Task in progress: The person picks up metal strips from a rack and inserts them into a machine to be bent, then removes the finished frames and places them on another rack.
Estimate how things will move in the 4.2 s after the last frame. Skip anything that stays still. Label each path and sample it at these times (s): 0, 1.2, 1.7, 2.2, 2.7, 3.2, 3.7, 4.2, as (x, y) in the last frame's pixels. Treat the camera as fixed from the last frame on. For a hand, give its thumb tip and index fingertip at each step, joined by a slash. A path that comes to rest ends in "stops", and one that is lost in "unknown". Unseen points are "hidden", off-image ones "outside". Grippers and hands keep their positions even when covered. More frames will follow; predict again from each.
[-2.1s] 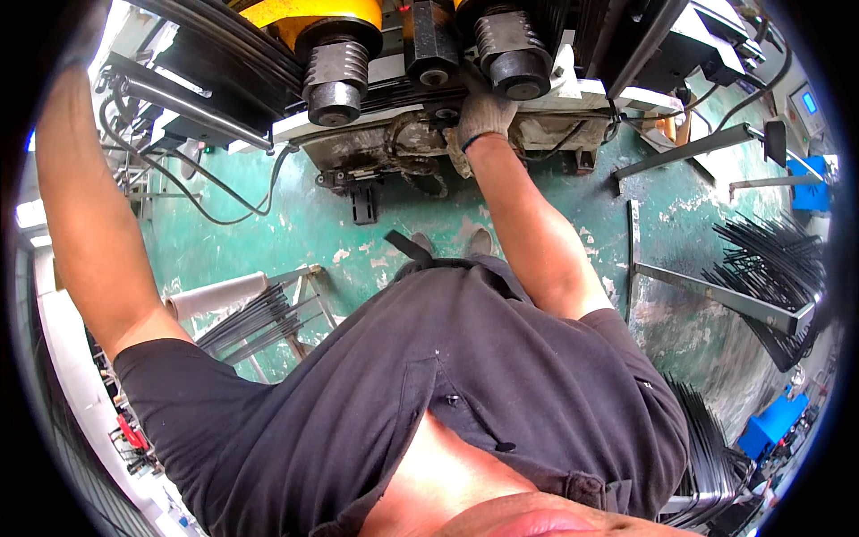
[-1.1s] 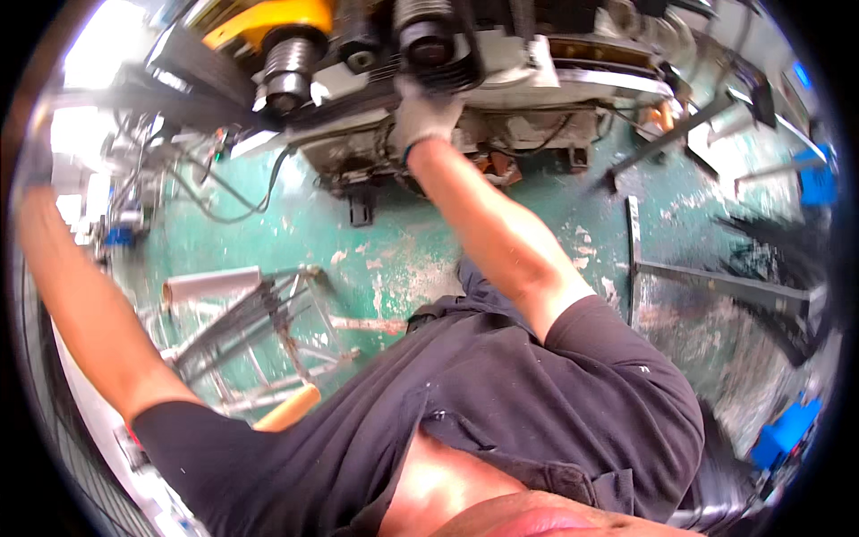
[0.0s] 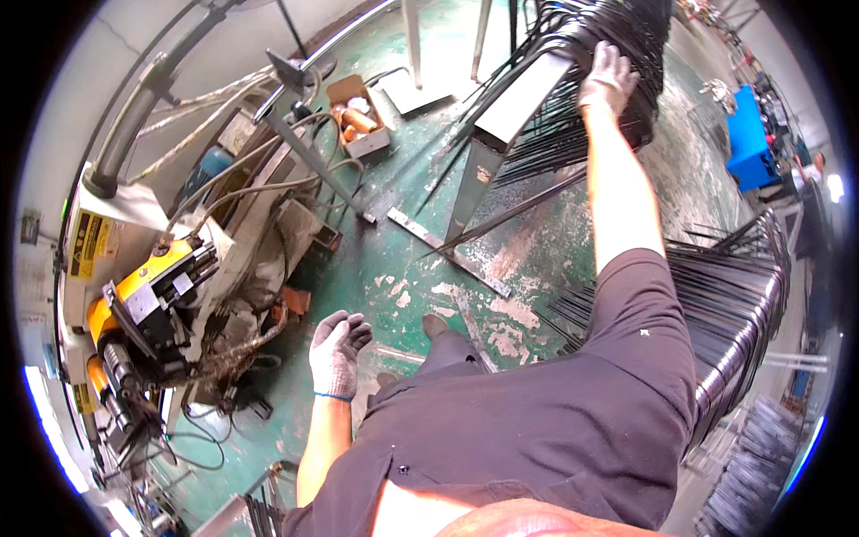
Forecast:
bundle of black metal strips: hidden hidden outside (277, 536) outside outside (229, 526) (166, 471)
left hand: (343, 323)/(344, 313) outside outside outside outside outside/(286, 534) outside (159, 519)/(152, 508)
right hand: (602, 68)/(605, 42) (280, 466)/(273, 458) (287, 512)/(275, 513) (290, 515)/(282, 511) (292, 515)/(290, 509) (301, 482)/(295, 474) (291, 378)/(298, 369) (192, 391)/(186, 380)

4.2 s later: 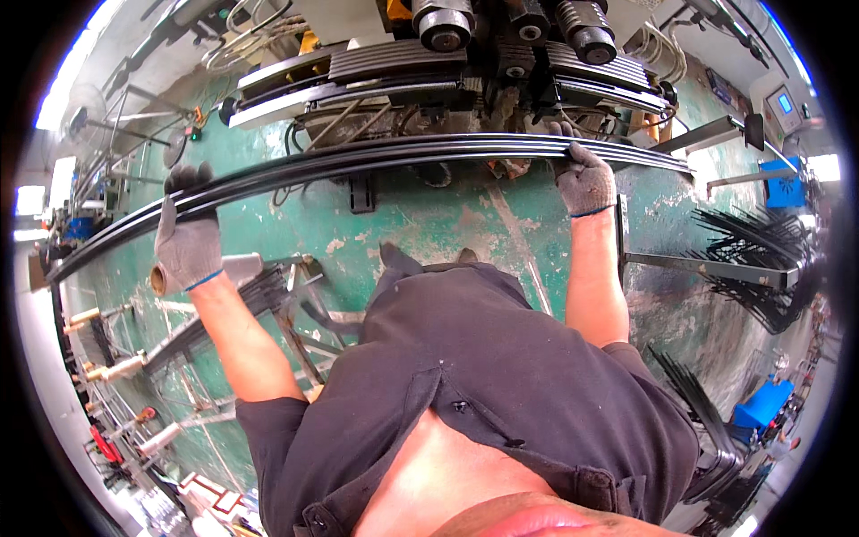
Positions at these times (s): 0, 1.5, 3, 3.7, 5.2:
bundle of black metal strips: (413, 148) (408, 61) (404, 75) (377, 88) (465, 118)
left hand: (166, 202)/(177, 173) (244, 95)/(258, 85) (259, 88)/(274, 80) (149, 174)/(162, 165) (393, 146)/(393, 141)
right hand: (574, 143)/(569, 127) (501, 70)/(492, 78) (520, 140)/(514, 146) (532, 230)/(530, 245) (563, 183)/(562, 189)

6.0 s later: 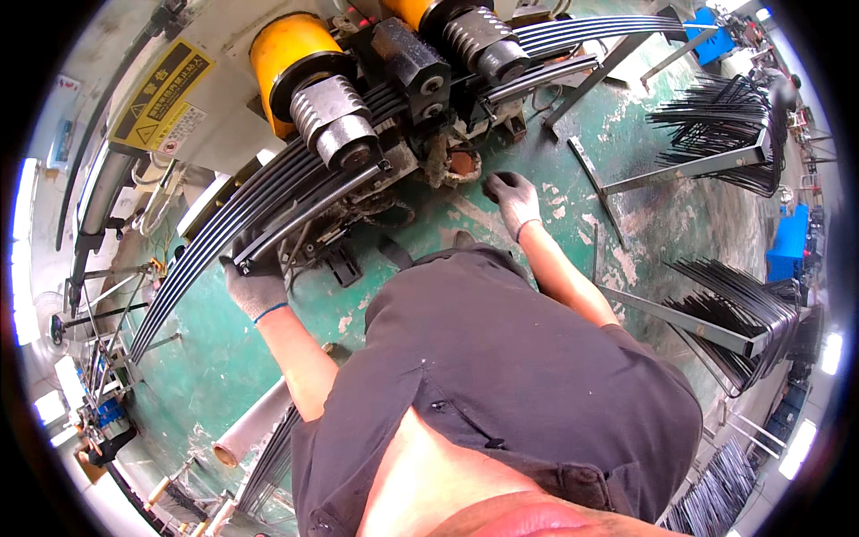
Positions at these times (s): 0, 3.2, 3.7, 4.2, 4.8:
bundle of black metal strips: (384, 103) (376, 107) (395, 114) (403, 115) (406, 108)
right hand: (492, 178)/(490, 177) (435, 55)/(436, 46) (430, 76)/(425, 69) (423, 84)/(414, 73) (417, 80)/(423, 72)

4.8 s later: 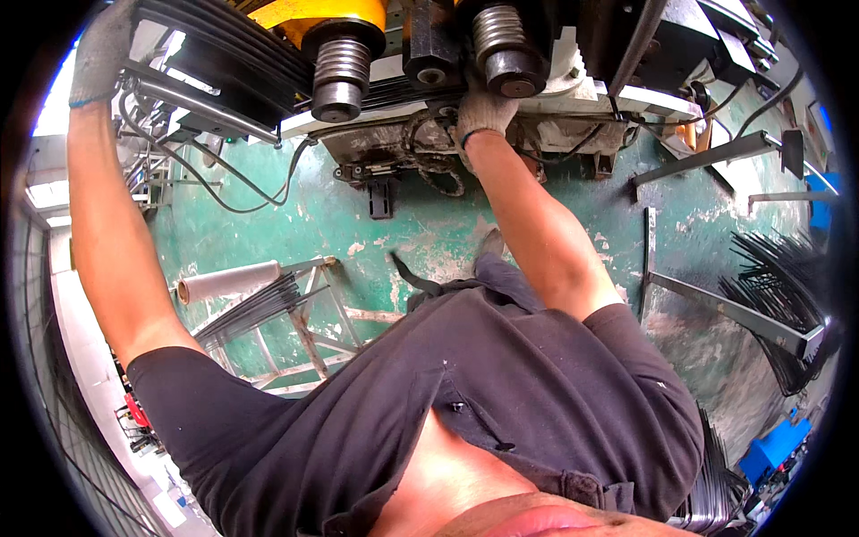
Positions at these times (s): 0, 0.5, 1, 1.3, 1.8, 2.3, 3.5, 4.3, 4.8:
bundle of black metal strips: (400, 91) (646, 241) (791, 403) (815, 346) (820, 337) hidden hidden hidden hidden
bundle of black metal strips: hidden hidden hidden hidden hidden hidden (267, 322) (275, 324) (258, 341)
right hand: (466, 68)/(482, 63) (608, 206)/(606, 204) (793, 378)/(792, 380) (814, 349)/(818, 351) (820, 335)/(821, 341) (547, 303)/(549, 287) (294, 311)/(288, 297) (295, 317)/(293, 309) (289, 337)/(298, 326)

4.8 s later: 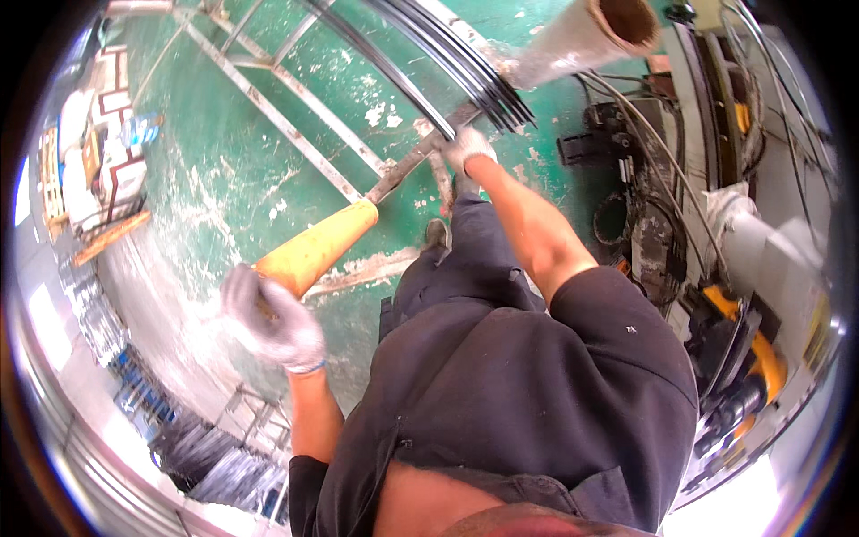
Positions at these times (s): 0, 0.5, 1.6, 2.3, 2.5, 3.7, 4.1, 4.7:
bundle of black metal strips: (383, 67) (476, 281) (705, 394) (738, 358) (736, 344) (730, 339) (728, 337) (736, 332)
left hand: (271, 285)/(260, 274) (448, 212)/(465, 220) (811, 289)/(810, 286) (789, 205)/(787, 221) (786, 194)/(781, 203) (775, 206)/(770, 212) (775, 214)/(772, 224) (774, 231)/(772, 242)
right hand: (438, 142)/(453, 140) (535, 387)/(547, 385) (666, 422)/(671, 416) (713, 393)/(714, 391) (706, 383)/(711, 378) (703, 368)/(702, 366) (705, 368)/(702, 365) (694, 382)/(689, 370)

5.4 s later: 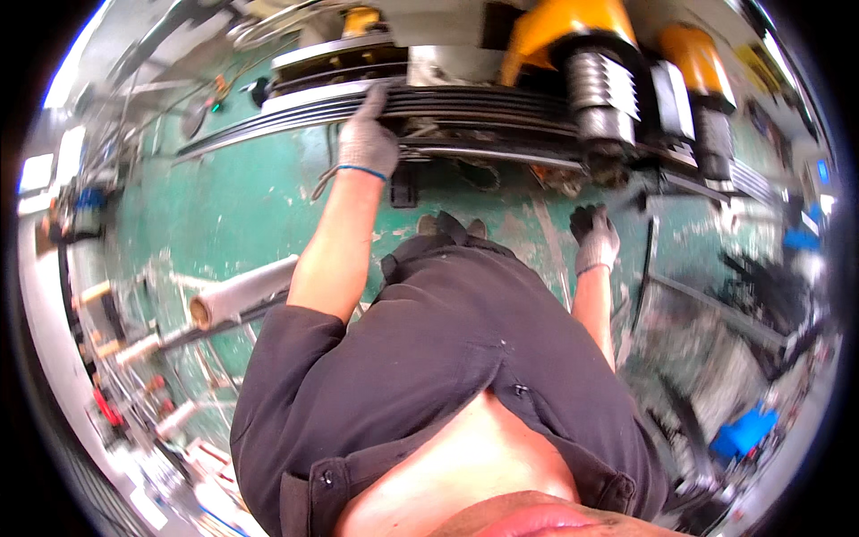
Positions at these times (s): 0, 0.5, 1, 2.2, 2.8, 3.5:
bundle of black metal strips: (490, 107) (442, 101) (415, 104) (524, 138) (533, 156) (507, 99)
left hand: (373, 91)/(385, 84) (206, 149)/(221, 129) (174, 158)/(190, 144) (206, 177)/(222, 168) (427, 173)/(427, 158) (358, 146)/(375, 137)
right hand: (601, 206)/(591, 206) (580, 242)/(576, 248) (540, 280)/(535, 291) (565, 250)/(563, 258) (609, 225)/(609, 230) (594, 233)/(591, 234)

